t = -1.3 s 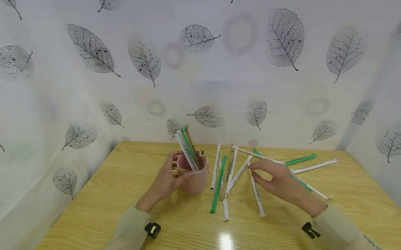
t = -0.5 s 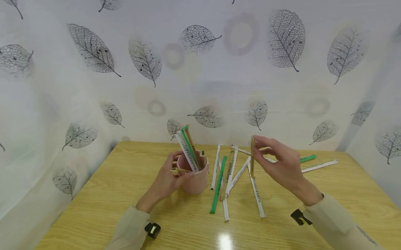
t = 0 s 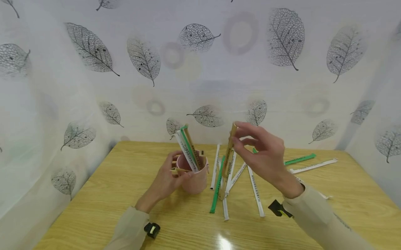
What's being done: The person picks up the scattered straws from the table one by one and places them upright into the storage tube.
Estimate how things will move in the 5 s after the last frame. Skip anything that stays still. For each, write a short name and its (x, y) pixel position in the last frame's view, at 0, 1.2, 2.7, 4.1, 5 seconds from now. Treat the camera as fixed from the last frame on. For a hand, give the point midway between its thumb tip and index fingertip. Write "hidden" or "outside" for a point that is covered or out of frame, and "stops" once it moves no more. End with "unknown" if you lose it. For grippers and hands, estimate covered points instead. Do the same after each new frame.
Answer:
brown wrapped straw: (229, 144) (208, 142) (203, 148) stops
white wrapped straw: (237, 176) (237, 176) (237, 176) (244, 181) (264, 178)
right hand: (235, 134) (212, 129) (220, 155) (230, 190) (237, 190)

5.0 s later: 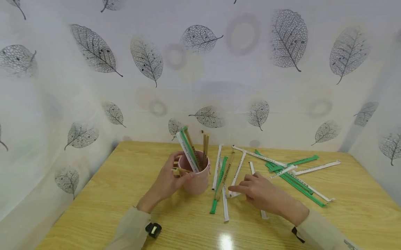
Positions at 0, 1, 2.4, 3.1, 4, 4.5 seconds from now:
white wrapped straw: (266, 179) (246, 161) (206, 135) (203, 148) stops
right hand: (239, 191) (242, 162) (209, 120) (203, 139) (213, 141) (247, 153)

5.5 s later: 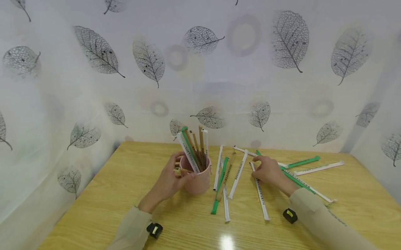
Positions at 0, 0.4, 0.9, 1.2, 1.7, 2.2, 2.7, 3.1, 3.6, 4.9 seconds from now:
white wrapped straw: (259, 191) (259, 184) (264, 180) (262, 176) (260, 167) (246, 158) hidden (208, 137) (207, 147) hidden
right hand: (254, 168) (257, 157) (261, 148) (261, 145) (259, 143) (247, 129) (230, 114) (218, 115) (210, 130) (242, 148)

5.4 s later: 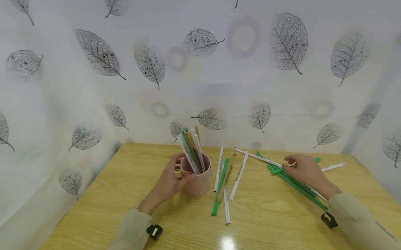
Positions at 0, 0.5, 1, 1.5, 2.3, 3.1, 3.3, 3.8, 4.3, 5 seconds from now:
white wrapped straw: (260, 158) (260, 160) (262, 156) (273, 155) (269, 162) (239, 137) (230, 132) (210, 141) (207, 153) hidden
right hand: (283, 164) (281, 170) (284, 161) (291, 143) (273, 147) (246, 119) (238, 115) (212, 126) (207, 144) (218, 154)

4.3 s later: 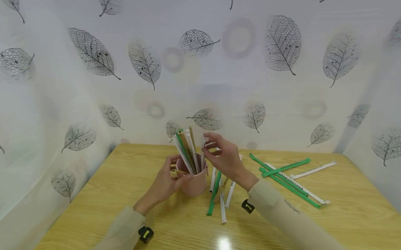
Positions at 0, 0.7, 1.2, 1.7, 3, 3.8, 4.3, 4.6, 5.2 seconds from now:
brown wrapped straw: (224, 183) (224, 183) (229, 173) (244, 171) (240, 159) (217, 130) (203, 139) (199, 149) (199, 153)
green wrapped straw: (216, 188) (216, 188) (216, 188) (224, 182) stops
white wrapped straw: (232, 187) (232, 187) (232, 187) (244, 180) (241, 182) stops
right hand: (202, 144) (213, 154) (220, 194) (226, 190) (237, 146) (224, 111) (204, 123) (198, 136) (198, 145)

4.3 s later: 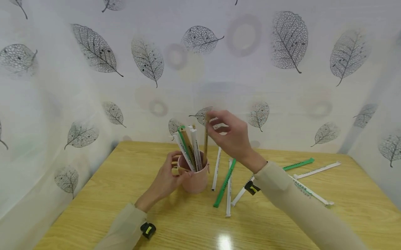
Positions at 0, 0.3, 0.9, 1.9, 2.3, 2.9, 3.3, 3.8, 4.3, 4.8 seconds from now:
brown wrapped straw: (206, 138) (202, 147) (202, 152) (202, 148) stops
green wrapped straw: (226, 182) (226, 182) (226, 182) (226, 181) (226, 182) (242, 173) (245, 170) (243, 162) (235, 147) (217, 133)
right hand: (207, 121) (201, 135) (201, 144) (232, 151) (233, 156) (247, 147) (250, 143) (248, 133) (240, 121) (225, 108)

